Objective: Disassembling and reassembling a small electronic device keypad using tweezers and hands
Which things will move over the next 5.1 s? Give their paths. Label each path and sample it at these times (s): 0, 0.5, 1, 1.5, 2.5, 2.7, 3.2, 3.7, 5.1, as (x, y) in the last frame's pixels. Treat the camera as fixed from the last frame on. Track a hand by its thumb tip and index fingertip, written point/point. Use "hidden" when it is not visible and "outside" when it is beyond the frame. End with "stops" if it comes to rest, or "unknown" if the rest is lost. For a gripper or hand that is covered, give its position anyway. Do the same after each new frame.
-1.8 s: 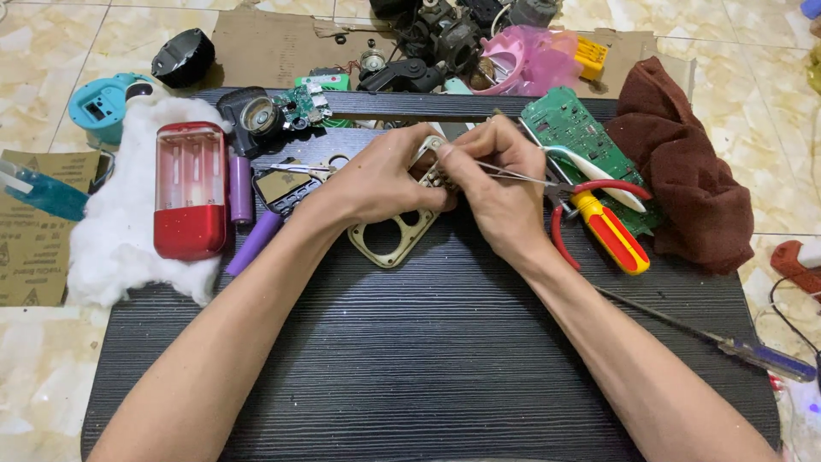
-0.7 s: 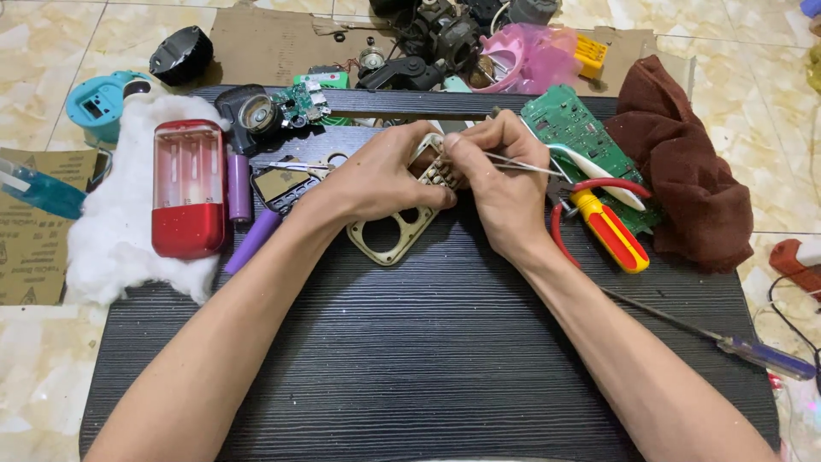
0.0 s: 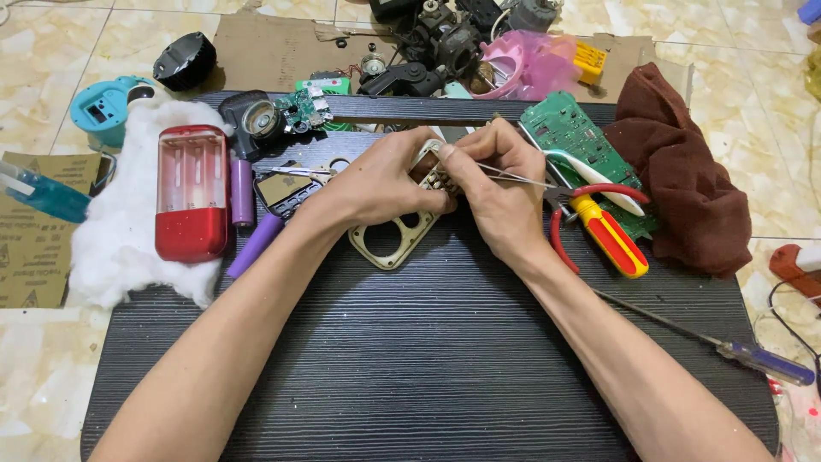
beige device faceplate with keypad: (403, 208) (403, 207) (403, 208) (402, 207) (399, 208) (401, 210) (410, 189) (413, 183) (406, 186)
metal tweezers: (503, 173) (505, 173) (506, 169) (504, 172) (512, 156) (506, 157) (524, 152) stops
left hand: (448, 205)/(449, 161) (451, 204)/(449, 165) (452, 205)/(450, 164) (450, 203)/(450, 163) (452, 230)/(454, 172) (458, 231)/(426, 156) (464, 205)/(442, 143) (476, 199)/(429, 157) (474, 189)/(429, 155)
right hand: (446, 149)/(460, 158) (447, 147)/(462, 156) (450, 145)/(464, 156) (449, 146)/(463, 156) (466, 133)/(482, 147) (458, 134)/(476, 147) (481, 119)/(496, 134) (470, 135)/(480, 134) (475, 138)/(488, 135)

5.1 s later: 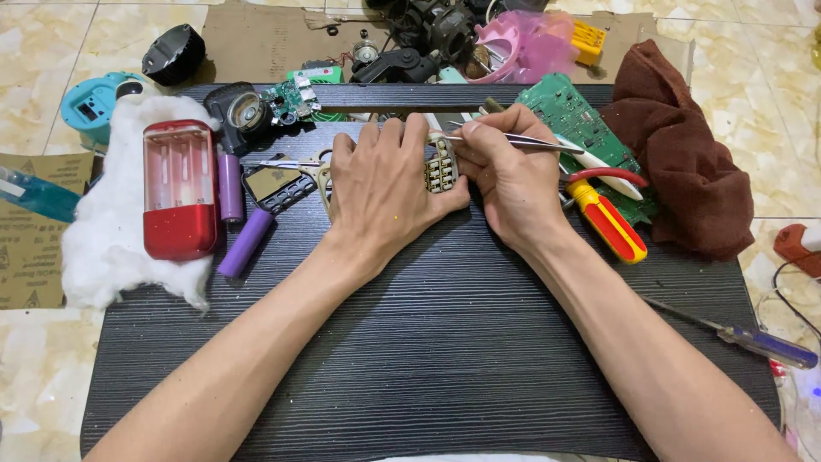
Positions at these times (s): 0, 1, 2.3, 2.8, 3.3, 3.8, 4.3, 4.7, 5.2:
metal tweezers: (513, 140) (514, 139) (516, 149) (508, 154) (512, 149) (520, 148) (516, 141) (522, 141) (528, 149)
left hand: (465, 177)/(417, 144) (469, 177)/(419, 146) (472, 216)/(421, 142) (472, 212)/(419, 147) (473, 211)/(420, 145) stops
right hand: (465, 124)/(478, 121) (469, 123)/(483, 118) (464, 134)/(483, 131) (455, 146)/(470, 141) (458, 137)/(473, 138) (465, 132)/(480, 133) (469, 121)/(486, 122) (467, 125)/(484, 129) (476, 137)/(492, 130)

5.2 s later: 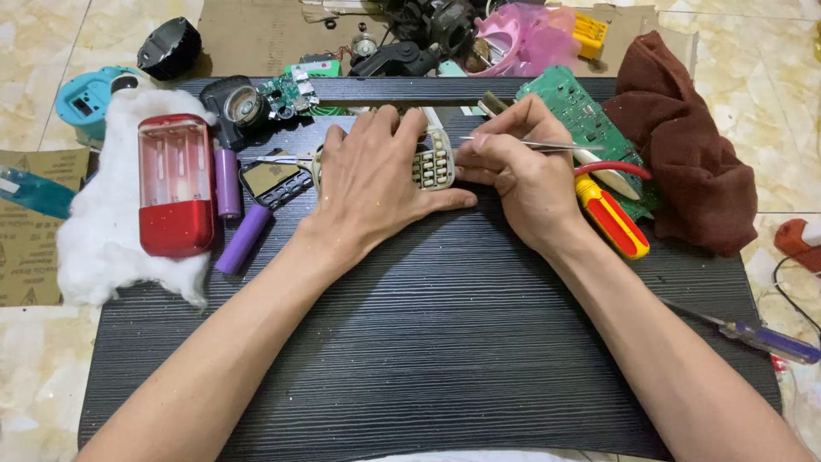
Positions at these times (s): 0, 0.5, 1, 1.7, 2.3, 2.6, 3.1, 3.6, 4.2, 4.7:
beige device faceplate with keypad: (389, 166) (388, 163) (388, 160) (397, 170) (400, 174) (398, 175) (396, 174) (396, 173) (399, 184) (401, 186)
left hand: (474, 202)/(419, 137) (464, 190)/(420, 125) (468, 191)/(423, 116) (451, 174)/(429, 100) (455, 175)/(426, 113) (456, 172)/(424, 114) (451, 168)/(426, 112) (451, 168)/(425, 116) (440, 151)/(411, 116) (432, 143)/(411, 116)
right hand: (476, 133)/(492, 126) (469, 136)/(484, 134) (467, 136)/(486, 136) (467, 149)/(500, 150) (460, 146)/(487, 149) (460, 142)/(492, 148) (457, 145)/(489, 151) (458, 145)/(488, 154) (467, 136)/(483, 140) (462, 140)/(488, 147)

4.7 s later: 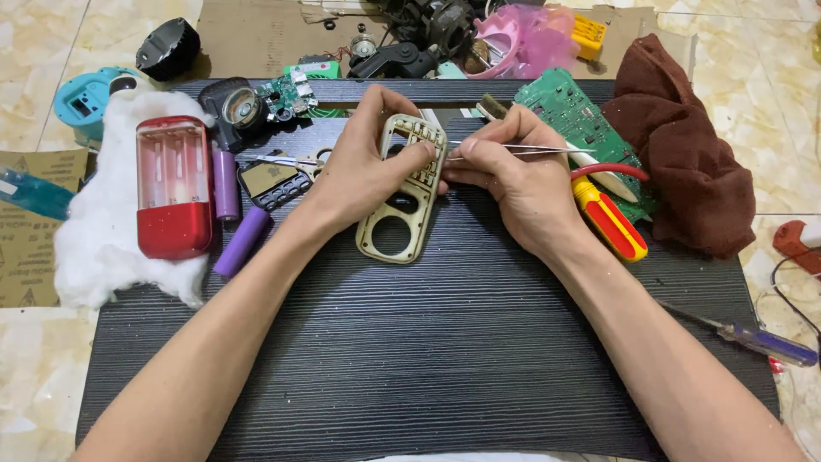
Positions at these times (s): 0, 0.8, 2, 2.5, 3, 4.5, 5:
left hand: (432, 145)/(412, 119) (428, 150)/(418, 122) (429, 152)/(422, 118) (431, 154)/(422, 120) (425, 165)/(426, 129) stops
right hand: (463, 143)/(488, 150) (459, 139)/(489, 145) (468, 133)/(485, 134) (464, 127)/(482, 131) (466, 121)/(483, 128) (476, 114)/(490, 126) (470, 114)/(486, 127)

